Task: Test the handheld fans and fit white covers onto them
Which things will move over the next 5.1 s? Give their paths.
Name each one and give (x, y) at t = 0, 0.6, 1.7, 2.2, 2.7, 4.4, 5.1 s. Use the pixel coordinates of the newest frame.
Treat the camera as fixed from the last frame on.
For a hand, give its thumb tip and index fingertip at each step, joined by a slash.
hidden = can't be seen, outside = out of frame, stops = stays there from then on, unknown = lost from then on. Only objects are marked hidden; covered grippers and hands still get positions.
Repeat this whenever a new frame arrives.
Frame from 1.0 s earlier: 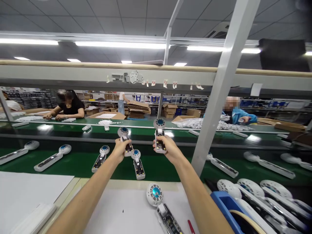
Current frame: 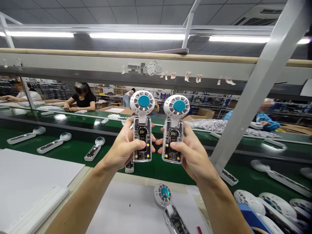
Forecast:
white handheld fan with open handle: (142, 127) (142, 127) (141, 129) (131, 135) (122, 131) (88, 146) (88, 146)
white handheld fan with open handle: (175, 129) (172, 128) (161, 131) (171, 146) hidden (148, 163) (148, 163)
white handheld fan with open handle: hidden hidden hidden hidden (168, 160) (140, 143) (130, 123)
left hand: (151, 142)/(144, 120) (150, 142)/(146, 123) (150, 142)/(148, 124) (145, 131)/(138, 128) (134, 127)/(132, 126) (146, 140)/(146, 141) (137, 131)/(137, 119)
right hand: (168, 140)/(172, 118) (168, 142)/(171, 119) (167, 141)/(169, 120) (171, 136)/(174, 132) unknown

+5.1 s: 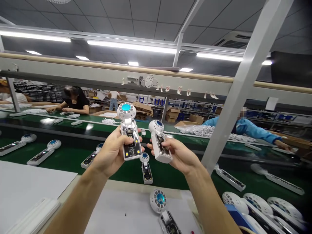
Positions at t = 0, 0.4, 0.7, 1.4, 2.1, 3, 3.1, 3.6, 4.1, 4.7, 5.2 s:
white handheld fan with open handle: (129, 131) (139, 133) (142, 135) (140, 134) (141, 136) (141, 137) (138, 139) (95, 135) (134, 152) (123, 157) (112, 162)
white handheld fan with open handle: (160, 141) (172, 138) (169, 139) (165, 138) (165, 139) (162, 140) (162, 141) (172, 144) (178, 146) (171, 170) (156, 169)
white handheld fan with open handle: hidden hidden hidden hidden hidden hidden hidden (163, 165) (163, 165) (163, 165) (138, 159)
left hand: (136, 139)/(135, 127) (148, 146)/(142, 131) (150, 148)/(144, 131) (147, 147)/(143, 131) (147, 147)/(144, 132) (147, 148)/(145, 133) (148, 142)/(144, 135) (112, 127)/(109, 133) (143, 151)/(139, 149) (130, 153)/(127, 149) (143, 152)/(145, 157)
right hand: (159, 144)/(154, 136) (163, 146)/(165, 125) (161, 146)/(163, 124) (160, 146)/(162, 126) (161, 147)/(162, 126) (160, 148)/(160, 127) (160, 142)/(159, 129) unknown

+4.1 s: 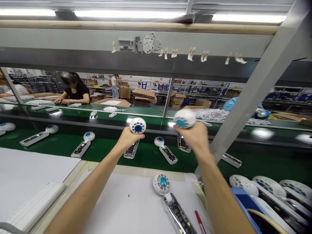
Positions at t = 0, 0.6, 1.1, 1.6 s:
white handheld fan with open handle: (135, 137) (126, 143) (114, 148) (114, 148)
white handheld fan with open handle: (185, 129) (175, 154) (159, 155) (159, 155)
white handheld fan with open handle: (166, 150) (166, 150) (137, 145) (56, 110)
white handheld fan with open handle: (227, 158) (227, 158) (227, 158) (190, 149)
left hand: (145, 136)/(141, 134) (133, 139)/(129, 135) (145, 138)/(147, 142) (123, 117)/(122, 114)
right hand: (175, 126)/(181, 124) (168, 145)/(173, 141) (143, 143)/(146, 145) (186, 148)/(191, 146)

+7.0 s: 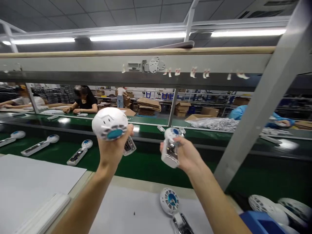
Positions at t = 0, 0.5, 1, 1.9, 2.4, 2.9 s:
white handheld fan with open handle: (116, 131) (134, 144) (128, 157) (111, 155) stops
white handheld fan with open handle: (171, 148) (175, 137) (176, 136) (156, 161) stops
left hand: (134, 125)/(127, 126) (144, 141)/(141, 139) (133, 149)/(129, 145) (151, 140)/(151, 143) (173, 182)/(173, 170) (183, 189)/(196, 190)
right hand: (170, 141)/(168, 138) (173, 145)/(169, 130) (174, 144)/(170, 126) (162, 146)/(162, 148) (172, 163)/(166, 166) (181, 170)/(171, 169)

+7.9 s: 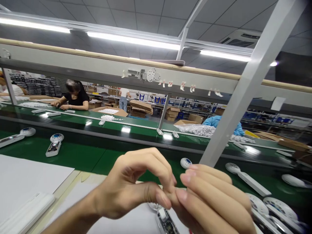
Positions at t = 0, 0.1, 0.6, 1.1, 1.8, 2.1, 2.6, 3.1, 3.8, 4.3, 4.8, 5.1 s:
left hand: (179, 206)/(171, 201) (179, 206)/(172, 202) (169, 200)/(177, 205) (162, 191)/(173, 199) (163, 189)/(172, 196) (160, 186)/(170, 192) (154, 177)/(159, 184) (154, 177)/(151, 185) (152, 179)/(164, 186) (153, 174)/(147, 179) (158, 175)/(151, 178) (135, 137)/(132, 146)
right hand: (174, 196)/(178, 195) (174, 192)/(173, 190) (171, 200)/(167, 186) (174, 191)/(160, 184) (174, 187)/(160, 180) (175, 188)/(161, 178) (169, 186)/(159, 177) (163, 183)/(156, 178) (168, 182)/(158, 177) (161, 177)/(153, 176) (159, 172)/(154, 173) (158, 144)/(158, 147)

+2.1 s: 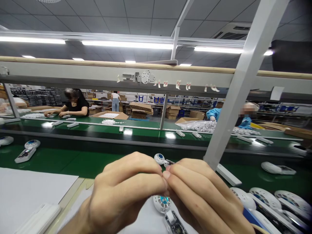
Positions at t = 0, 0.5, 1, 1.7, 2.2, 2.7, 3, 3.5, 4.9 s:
white handheld fan with open handle: (165, 162) (165, 162) (165, 162) (165, 162) (165, 162) (165, 162) (165, 162) (119, 155) (142, 131)
white handheld fan with open handle: (224, 172) (224, 172) (224, 172) (224, 172) (224, 172) (224, 172) (224, 172) (164, 165) (172, 134)
left hand: (161, 189)/(171, 194) (156, 179)/(159, 186) (155, 179)/(153, 188) (154, 182)/(165, 188) (155, 176)/(148, 182) (159, 177)/(152, 181) (135, 140)/(133, 149) (123, 156)/(118, 157) (144, 139)/(140, 122)
right hand: (177, 189)/(161, 180) (171, 188)/(159, 179) (165, 185)/(157, 181) (169, 183)/(159, 180) (162, 179)/(154, 178) (160, 174)/(155, 175) (159, 144)/(159, 148) (161, 167)/(164, 164) (166, 144)/(169, 123)

